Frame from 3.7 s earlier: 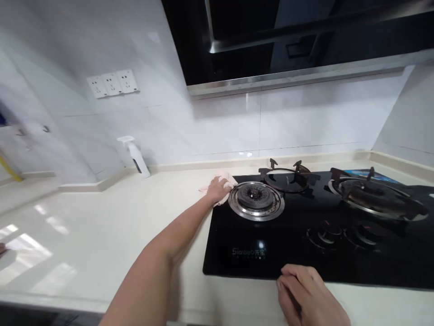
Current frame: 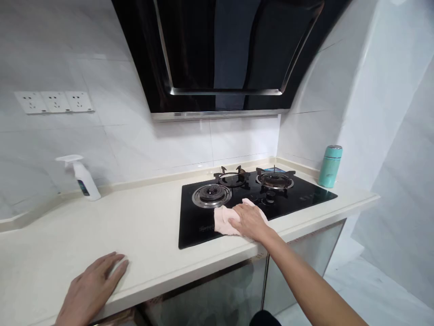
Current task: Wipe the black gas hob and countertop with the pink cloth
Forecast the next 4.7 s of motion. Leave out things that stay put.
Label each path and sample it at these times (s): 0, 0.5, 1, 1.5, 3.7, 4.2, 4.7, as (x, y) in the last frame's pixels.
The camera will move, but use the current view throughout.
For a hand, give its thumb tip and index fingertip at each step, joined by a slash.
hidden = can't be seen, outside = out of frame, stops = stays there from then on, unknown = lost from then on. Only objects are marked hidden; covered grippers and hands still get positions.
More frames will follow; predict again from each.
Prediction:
pink cloth: (231, 219) (257, 215) (296, 201) (273, 193) (292, 200) (318, 195) (261, 227)
right hand: (231, 219)/(235, 215) (259, 214)/(259, 208) (301, 202)/(305, 203) (271, 191)/(271, 190) (292, 198)/(293, 197) (321, 194)/(329, 196) (262, 226)/(267, 223)

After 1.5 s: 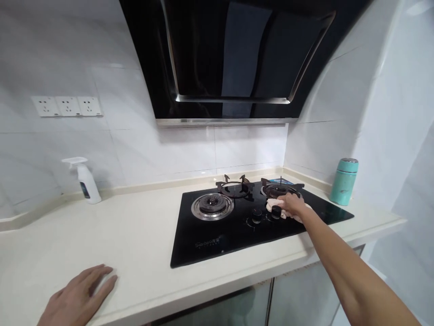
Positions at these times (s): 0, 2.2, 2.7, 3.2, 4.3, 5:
pink cloth: (279, 207) (301, 217) (331, 213) (265, 247) (209, 255) (264, 270)
right hand: (277, 205)/(277, 204) (302, 215)/(303, 213) (335, 212)/(345, 215) (266, 247)/(272, 243) (206, 255)/(212, 257) (272, 269)/(272, 268)

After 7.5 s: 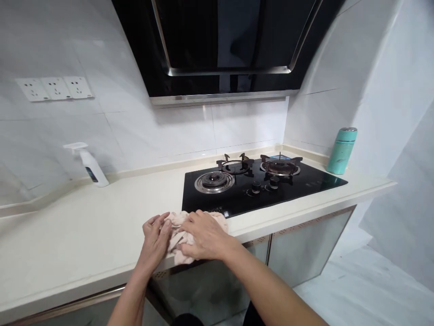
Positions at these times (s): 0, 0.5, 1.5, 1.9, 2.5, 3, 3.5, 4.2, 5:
pink cloth: (184, 235) (253, 226) (224, 209) (192, 224) (190, 242) (247, 229) (234, 197) (186, 245) (320, 214)
left hand: (166, 222)/(168, 215) (175, 225)/(178, 220) (175, 225)/(179, 218) (168, 226)/(169, 215) (167, 225)/(174, 220) (174, 225)/(179, 222) (178, 227)/(182, 224) (169, 223)/(174, 217) (177, 226)/(180, 223)
right hand: (179, 250)/(181, 234) (263, 226)/(263, 225) (212, 208)/(213, 199) (183, 229)/(178, 225) (188, 247)/(187, 242) (251, 211)/(256, 220) (225, 194)/(230, 187) (178, 257)/(178, 244) (324, 219)/(316, 209)

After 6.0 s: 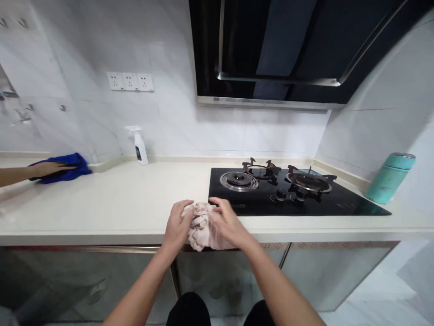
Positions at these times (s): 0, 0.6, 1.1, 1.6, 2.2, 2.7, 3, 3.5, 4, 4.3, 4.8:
pink cloth: (206, 226) (214, 227) (179, 226) (140, 225) (98, 269) (76, 286) (68, 262) (119, 228) (127, 216) (177, 215) (143, 230)
left hand: (191, 206)/(193, 203) (241, 244)/(233, 223) (188, 224)/(184, 216) (160, 244)/(152, 222) (90, 274)/(99, 263) (62, 258)/(61, 274) (47, 224)/(70, 230) (115, 203)/(101, 200) (144, 208)/(135, 199) (186, 211)/(183, 200) (141, 230)/(146, 221)
right hand: (209, 213)/(207, 201) (257, 212)/(255, 207) (257, 218)/(256, 208) (256, 218)/(256, 208) unknown

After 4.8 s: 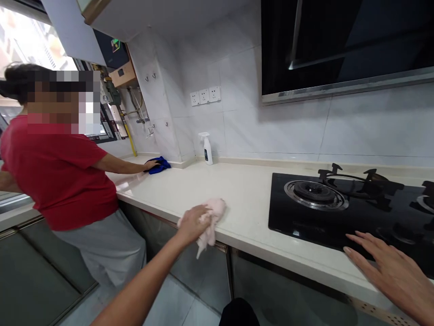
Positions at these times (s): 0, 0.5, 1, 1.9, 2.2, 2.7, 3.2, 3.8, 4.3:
pink cloth: (209, 220) (188, 209) (250, 220) (255, 231) (280, 242) (352, 266) (277, 245) (195, 220) (274, 243)
left hand: (207, 220)/(211, 213) (194, 204)/(193, 200) (265, 213)/(263, 203) (268, 238)/(266, 224) (302, 267)/(298, 240) (397, 310)/(383, 263) (287, 269)/(280, 238) (196, 222)/(193, 209) (288, 259)/(275, 234)
right hand: (347, 254)/(345, 238) (341, 249)/(342, 236) (344, 246)/(343, 234) (355, 278)/(352, 256) (359, 279)/(354, 256) (411, 302)/(396, 275) (412, 305)/(398, 275) (408, 298)/(395, 274) (405, 293)/(393, 273)

